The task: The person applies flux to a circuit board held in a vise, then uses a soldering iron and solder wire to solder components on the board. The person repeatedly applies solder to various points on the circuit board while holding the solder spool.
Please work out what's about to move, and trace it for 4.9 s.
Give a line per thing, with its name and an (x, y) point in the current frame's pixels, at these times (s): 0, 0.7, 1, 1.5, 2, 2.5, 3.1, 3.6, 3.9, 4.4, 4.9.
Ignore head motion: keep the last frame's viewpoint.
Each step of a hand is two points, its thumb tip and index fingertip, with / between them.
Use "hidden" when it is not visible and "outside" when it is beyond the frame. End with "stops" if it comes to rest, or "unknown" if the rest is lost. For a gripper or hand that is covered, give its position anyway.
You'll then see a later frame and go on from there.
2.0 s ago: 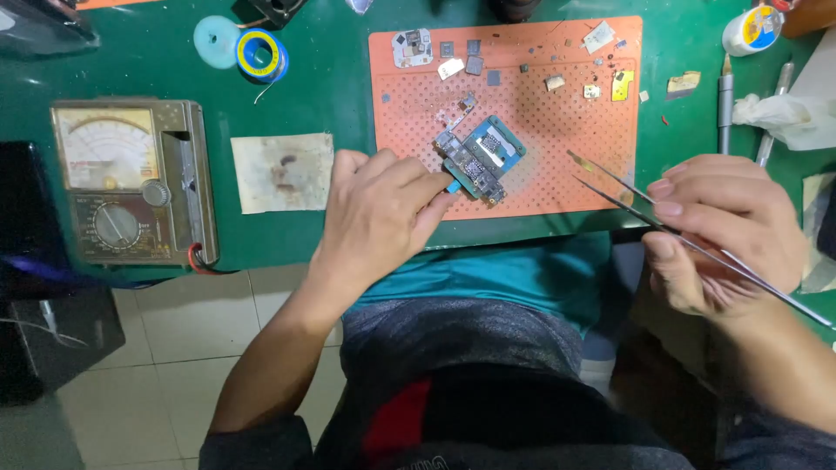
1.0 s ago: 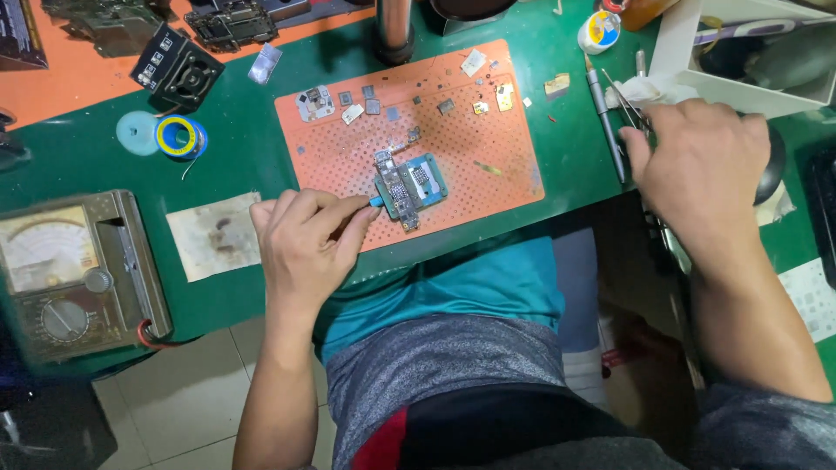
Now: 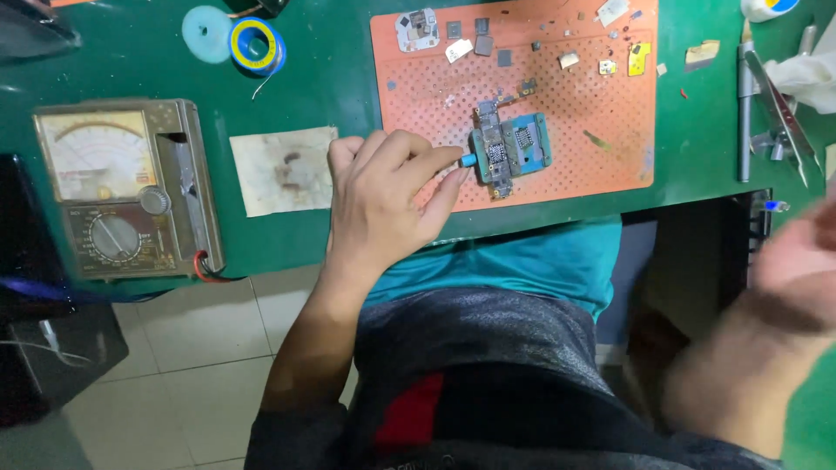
orange flux bottle: (747, 56) (600, 189) (593, 184) (594, 185) (602, 191) (595, 200) (601, 194) (623, 199) (797, 154) (793, 11) outside
left hand: (464, 171)/(461, 159) (448, 149)/(451, 145) (446, 149)/(450, 144) (446, 147)/(448, 145) (446, 146)/(448, 143) (445, 145)/(447, 144) (446, 145)/(448, 144) (447, 144)/(447, 142) (447, 148)/(452, 143) (445, 161)/(448, 158) (301, 80)/(254, 41)
right hand: outside/(815, 259) (565, 182)/(585, 154) (563, 174)/(581, 154) (562, 172)/(578, 156) (570, 174)/(582, 158) (561, 182)/(579, 163) (566, 174)/(581, 159) (587, 186)/(613, 157) (710, 191)/outside (789, 41)/(767, 17) (740, 15)/outside

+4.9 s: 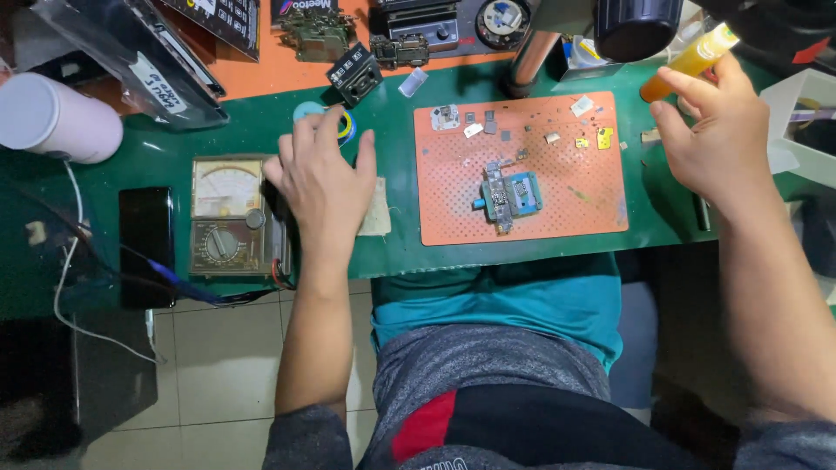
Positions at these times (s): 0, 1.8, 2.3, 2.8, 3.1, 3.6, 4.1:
orange flux bottle: (688, 64) (666, 88) stops
blue and yellow solder spool: (344, 127) (415, 199) (413, 191) (437, 201) (437, 203) stops
green and black soldering iron: hidden hidden hidden hidden (676, 230) (628, 220) (591, 215)
left hand: (372, 138)/(348, 116) (445, 183)/(440, 185) (442, 171)/(438, 174) (466, 183)/(465, 184) (465, 185)/(460, 190) (469, 180)/(467, 182) (468, 176)/(468, 178)

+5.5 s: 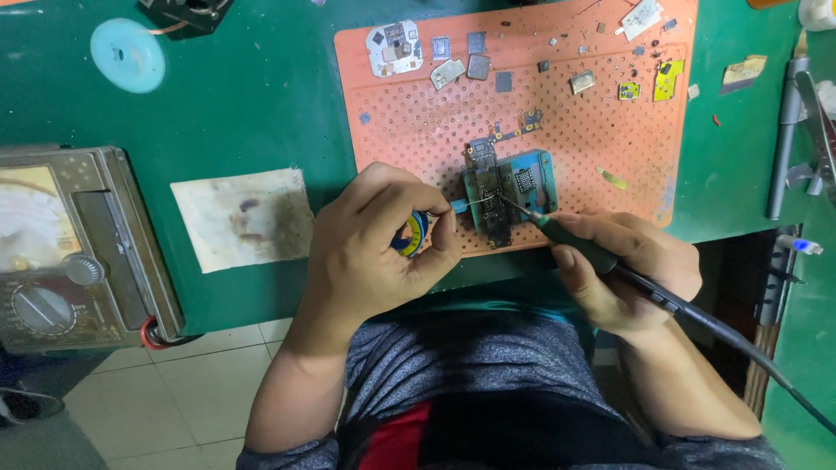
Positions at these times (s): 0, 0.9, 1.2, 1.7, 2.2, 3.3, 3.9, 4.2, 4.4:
right hand: (563, 249)/(572, 222) (562, 247)/(569, 221) (562, 248)/(570, 221) (560, 249)/(568, 221) (562, 250)/(569, 223) (555, 250)/(561, 223) (554, 258)/(563, 234) (547, 257)/(551, 243) (549, 261)/(552, 245)

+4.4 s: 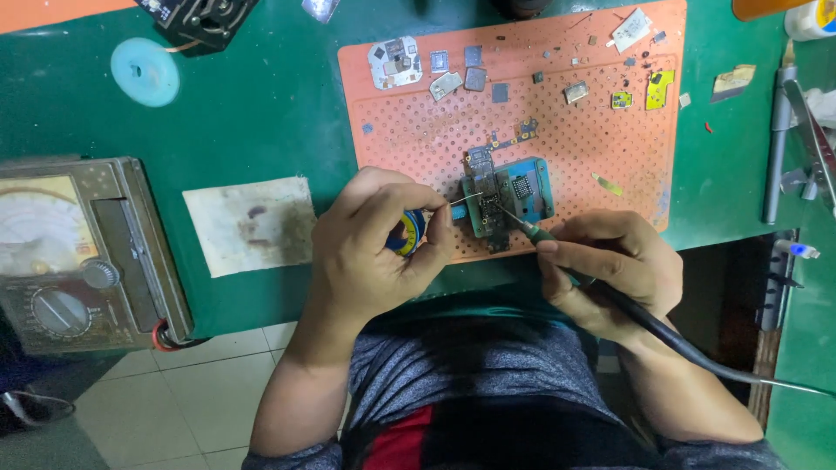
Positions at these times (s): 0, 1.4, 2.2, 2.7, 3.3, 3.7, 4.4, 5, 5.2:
right hand: (544, 264)/(547, 248) (552, 260)/(556, 233) (547, 262)/(556, 236) stops

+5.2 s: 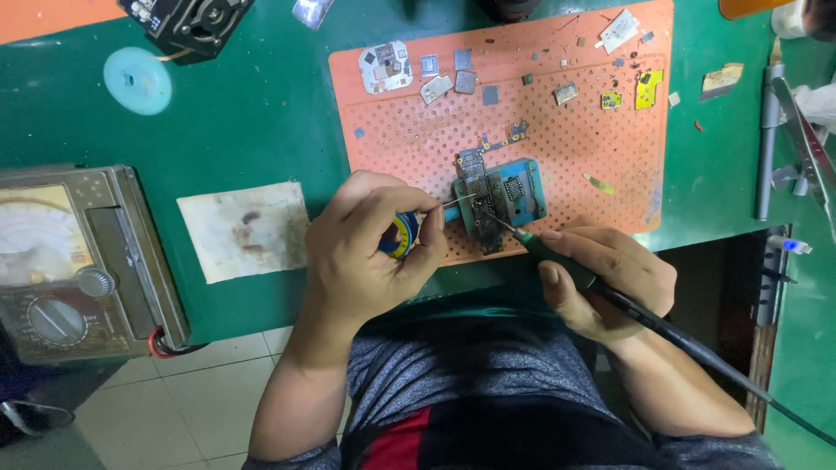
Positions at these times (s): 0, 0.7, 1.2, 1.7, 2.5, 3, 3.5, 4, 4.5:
right hand: (548, 267)/(554, 242) (529, 273)/(534, 253) (536, 265)/(543, 249) (536, 265)/(542, 250) (535, 267)/(539, 251) (547, 271)/(553, 246) (557, 269)/(561, 243) stops

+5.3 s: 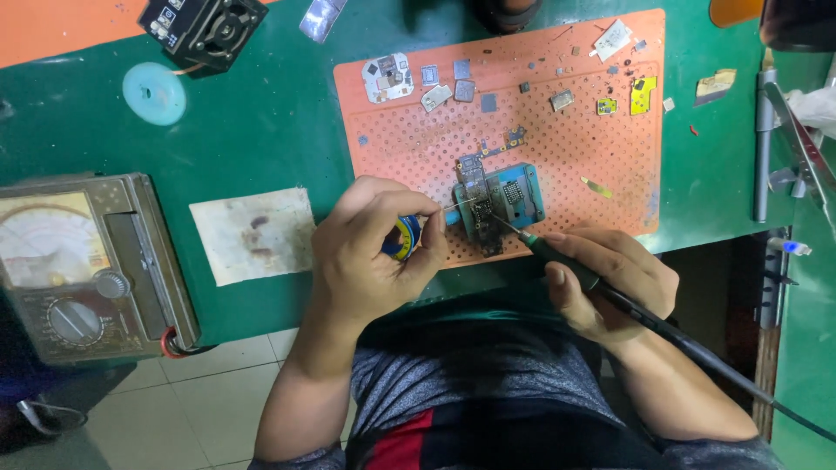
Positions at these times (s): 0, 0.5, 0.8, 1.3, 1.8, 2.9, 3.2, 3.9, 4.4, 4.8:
blue and yellow solder spool: (402, 238) (369, 250) (283, 250) (229, 251) (240, 249) stops
green and black soldering iron: (583, 275) (643, 255) (650, 264) (696, 297) (693, 261) (623, 309) (588, 319) (566, 317) (574, 314) (578, 315)
left hand: (438, 213)/(431, 216) (405, 232)/(403, 232) (305, 237)/(303, 238) (353, 291)/(329, 273) (457, 289)/(472, 196) (481, 258)/(463, 179) (476, 249)/(445, 186) (473, 248)/(440, 175) stops
right hand: (554, 266)/(557, 243) (628, 253)/(611, 225) (631, 253)/(608, 228) (671, 289)/(656, 254) (684, 261)/(664, 222) (594, 303)/(599, 275) (551, 303)/(563, 294) (534, 302)/(537, 292) (541, 300)/(546, 291) (544, 300)/(550, 293)

